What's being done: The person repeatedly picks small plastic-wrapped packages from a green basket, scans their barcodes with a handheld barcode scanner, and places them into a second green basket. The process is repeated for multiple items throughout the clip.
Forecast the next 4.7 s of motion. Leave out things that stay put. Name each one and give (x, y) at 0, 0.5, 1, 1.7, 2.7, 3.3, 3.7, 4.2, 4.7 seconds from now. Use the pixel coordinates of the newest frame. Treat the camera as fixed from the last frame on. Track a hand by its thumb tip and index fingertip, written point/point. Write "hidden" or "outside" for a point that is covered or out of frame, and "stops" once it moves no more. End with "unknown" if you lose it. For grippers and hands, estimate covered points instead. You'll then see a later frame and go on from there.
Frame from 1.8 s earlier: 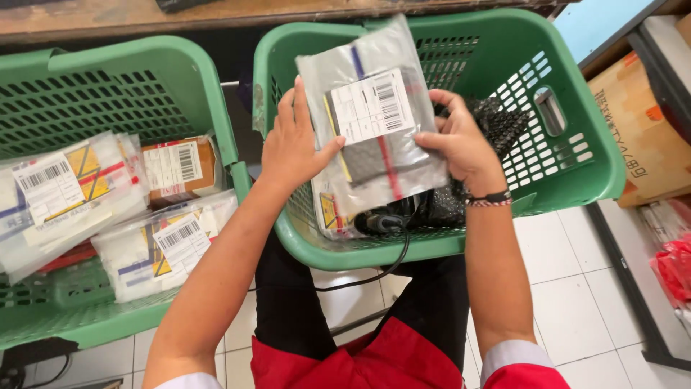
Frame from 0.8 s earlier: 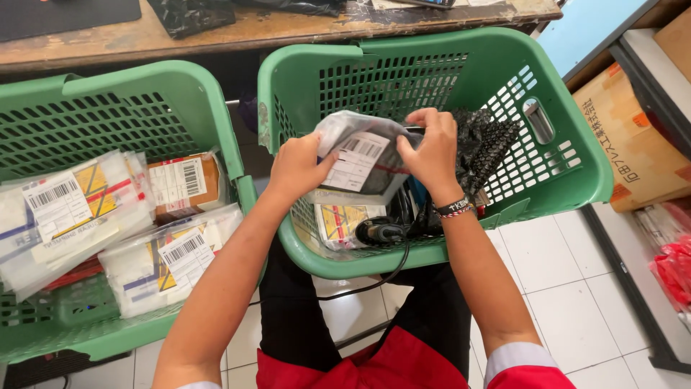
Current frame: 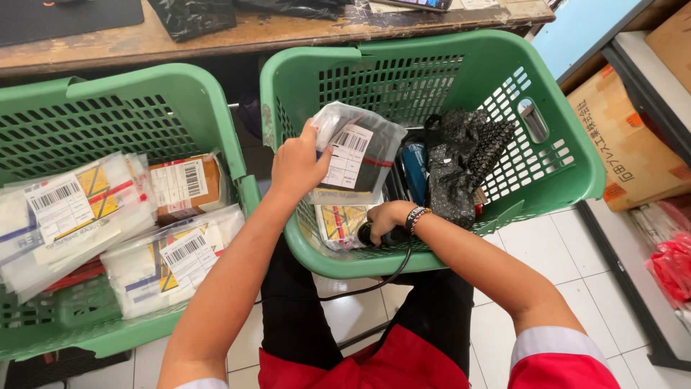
clear mailer with flat black, yellow-edged item: (354, 155) (343, 126) (359, 121) (373, 142) (351, 130) (352, 134) (344, 128) (263, 196) (141, 233)
black handheld barcode scanner: (381, 233) (377, 206) (414, 200) (433, 222) (380, 196) (378, 225) (371, 228) stops
left hand: (329, 148)/(315, 118) (316, 129)/(294, 111) (325, 132)/(310, 122) (329, 150)/(327, 128) (321, 145)/(313, 119) (322, 143)/(311, 115) (308, 141)/(286, 111) (208, 201)/(177, 155) (83, 259)/(49, 228)
right hand: (377, 246)/(378, 229) (405, 235)/(378, 192) (422, 246)/(410, 227) (419, 266)/(408, 225) (393, 224)/(381, 186) (369, 225)/(372, 202) (396, 165)/(419, 131) (342, 187)/(335, 171) (226, 206)/(214, 180)

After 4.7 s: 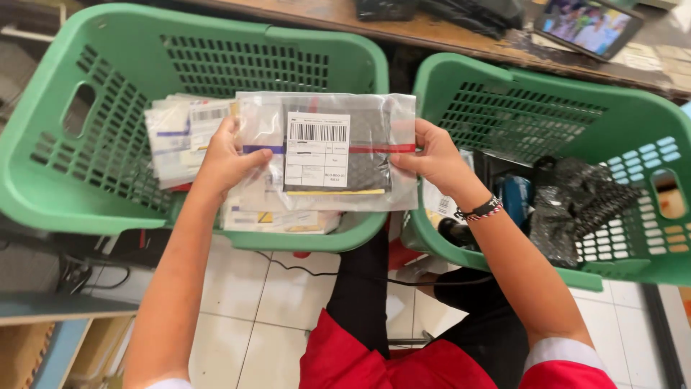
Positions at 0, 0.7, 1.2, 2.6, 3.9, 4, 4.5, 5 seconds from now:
clear mailer with flat black, yellow-edged item: (327, 151) (277, 169) (285, 182) (291, 190) stops
clear mailer with yellow patterned item: (441, 200) (441, 200) (441, 200) (441, 200) (488, 154) (495, 157) (521, 165) (518, 180)
left hand: (270, 154)/(254, 121) (227, 156)/(219, 122) (246, 182)/(237, 187) (489, 175)/(497, 170) (484, 178)/(496, 140) (484, 177)/(496, 128) (495, 172)/(478, 95) (484, 162)/(478, 156)
right hand: (393, 159)/(390, 134) (328, 163)/(326, 160) (333, 182)/(332, 180) (471, 195)/(479, 200) (505, 154)/(508, 149) (519, 151)/(521, 147) (572, 164)/(567, 163) (578, 157)/(586, 152)

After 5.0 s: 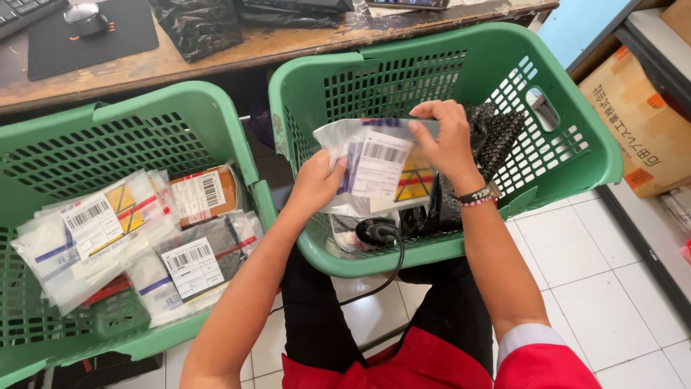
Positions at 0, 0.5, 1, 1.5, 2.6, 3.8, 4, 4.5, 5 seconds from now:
clear mailer with yellow patterned item: (383, 164) (343, 169) (347, 178) (345, 137) (341, 144) (338, 149) (338, 152) (345, 157) (335, 179)
black handheld barcode scanner: (377, 231) (370, 232) (376, 228) (434, 172) (395, 234) (385, 216) (373, 230) (365, 238) (365, 238)
left hand: (346, 162)/(340, 157) (329, 160)/(332, 149) (334, 165)/(326, 139) (308, 133)/(304, 123) (308, 144)/(303, 128) (311, 143)/(308, 125) (309, 143)/(306, 125) (305, 143)/(302, 127) (274, 191)/(273, 165)
right hand: (412, 125)/(417, 117) (367, 241)/(381, 223) (372, 232)/(374, 226) (433, 194)/(443, 158) (378, 266)/(377, 228) (387, 212)/(385, 206) (381, 213)/(378, 213) (392, 172)/(394, 161) (407, 170)/(406, 165)

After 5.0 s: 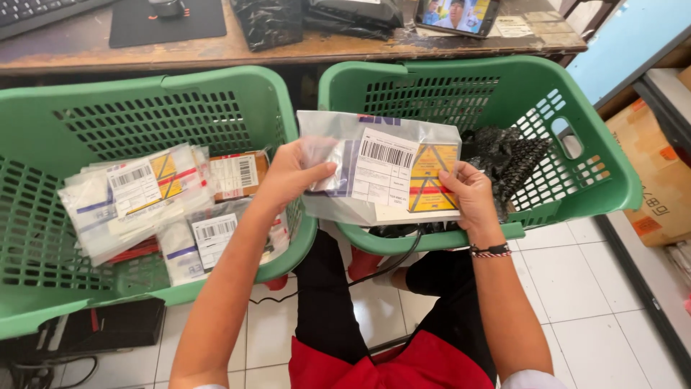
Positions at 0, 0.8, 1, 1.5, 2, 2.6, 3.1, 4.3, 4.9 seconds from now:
clear mailer with yellow patterned item: (381, 169) (246, 186) (215, 186) (209, 237) (210, 237) (227, 240) stops
clear mailer with dark gray coiled item: (380, 215) (380, 215) (380, 215) (380, 215) (380, 215) (380, 215) (380, 215) (377, 185) (402, 158)
left hand: (333, 165)/(333, 145) (170, 187)/(174, 186) (147, 195)/(143, 198) (143, 230)/(138, 214) (148, 229)/(150, 223) (209, 205)/(202, 203) (375, 162)/(379, 157) (371, 198)/(374, 190) (383, 183)/(379, 138)
right hand: (444, 173)/(443, 169) (318, 174)/(320, 178) (278, 171)/(284, 169) (258, 202)/(258, 195) (270, 203)/(268, 202) (227, 174)/(222, 173) (382, 157)/(382, 150) (403, 214)/(408, 210) (424, 161)/(425, 149)

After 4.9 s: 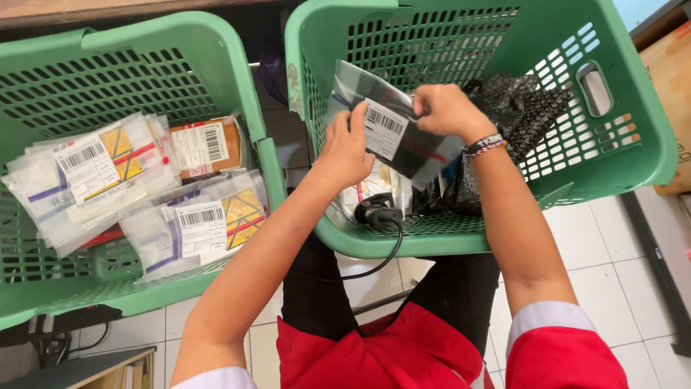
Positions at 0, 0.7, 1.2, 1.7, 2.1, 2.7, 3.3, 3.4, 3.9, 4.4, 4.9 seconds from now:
clear mailer with dark gray coiled item: (391, 128) (417, 146) (409, 134) (401, 130) (398, 135) (398, 133) (373, 74) (371, 68) (415, 115) stops
black handheld barcode scanner: (377, 213) (377, 213) (377, 213) (382, 214) (380, 215) (379, 197) (406, 187) (434, 179) (473, 224) (462, 232) (459, 226)
left hand: (369, 158)/(361, 102) (381, 144)/(368, 126) (365, 133)/(362, 114) (360, 131)/(358, 111) (361, 134)/(358, 114) (360, 134)/(359, 112) (336, 102)/(323, 80) (339, 103)/(327, 81) (363, 125)/(364, 101) stops
right hand: (421, 124)/(422, 109) (460, 111)/(453, 104) (462, 104)/(463, 95) (370, 210)/(390, 200) (358, 220)/(375, 213) (376, 211)/(385, 204) (442, 221)/(400, 186) (457, 222)/(421, 183) (448, 268)/(445, 217) (438, 276)/(436, 229) (435, 268)/(439, 229)

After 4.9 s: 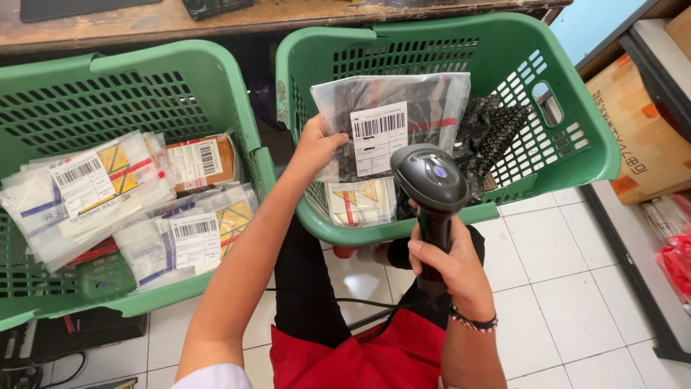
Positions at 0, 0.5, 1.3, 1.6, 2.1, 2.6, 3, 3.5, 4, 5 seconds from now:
clear mailer with dark gray coiled item: (392, 126) (372, 103) (362, 91) (350, 117) (298, 168) (208, 182) (158, 191) (155, 220) (166, 227) (177, 226)
black handheld barcode scanner: (432, 205) (369, 184) (357, 209) stops
left hand: (346, 137)/(350, 112) (330, 119)/(329, 98) (324, 116)/(320, 99) (309, 126)/(305, 99) (227, 171)/(221, 152) (114, 190)/(125, 187) (86, 216)/(79, 190) (102, 242)/(72, 206) (111, 239)/(94, 217) (276, 169)/(282, 157)
right hand: (414, 243)/(416, 212) (375, 190)/(363, 167) (402, 121)/(432, 80) (417, 117)/(416, 103) (382, 164)/(381, 148) (296, 171)/(292, 163) (220, 164)/(231, 163) (195, 195)/(205, 183) (216, 185)/(217, 178) (355, 103)/(355, 98)

